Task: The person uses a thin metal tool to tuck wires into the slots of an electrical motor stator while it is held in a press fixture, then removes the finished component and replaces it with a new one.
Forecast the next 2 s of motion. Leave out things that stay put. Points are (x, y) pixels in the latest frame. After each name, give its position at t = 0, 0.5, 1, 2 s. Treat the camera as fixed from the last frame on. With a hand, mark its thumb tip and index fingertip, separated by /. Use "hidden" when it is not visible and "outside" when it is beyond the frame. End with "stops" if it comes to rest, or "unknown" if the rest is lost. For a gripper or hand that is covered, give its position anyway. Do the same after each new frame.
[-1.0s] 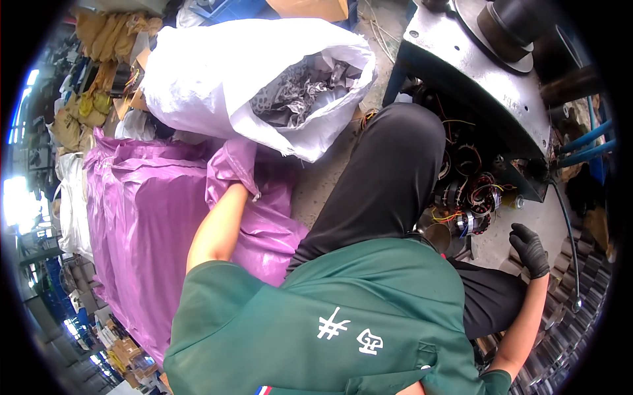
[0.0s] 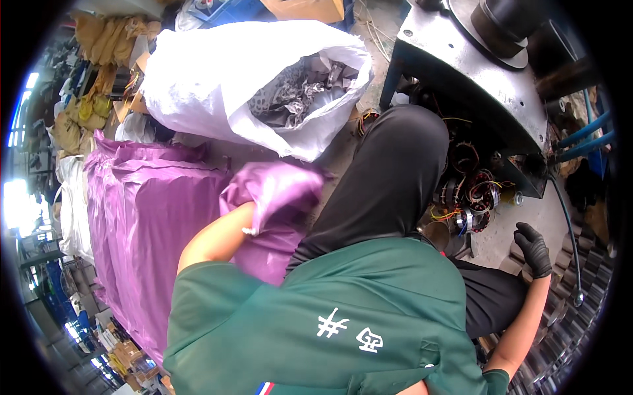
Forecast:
purple woven sack: (269, 212) (262, 196) (241, 222) (226, 171)
left hand: (305, 193)/(303, 177) (278, 160)/(276, 153) (247, 159)/(249, 159) (330, 185)/(333, 175)

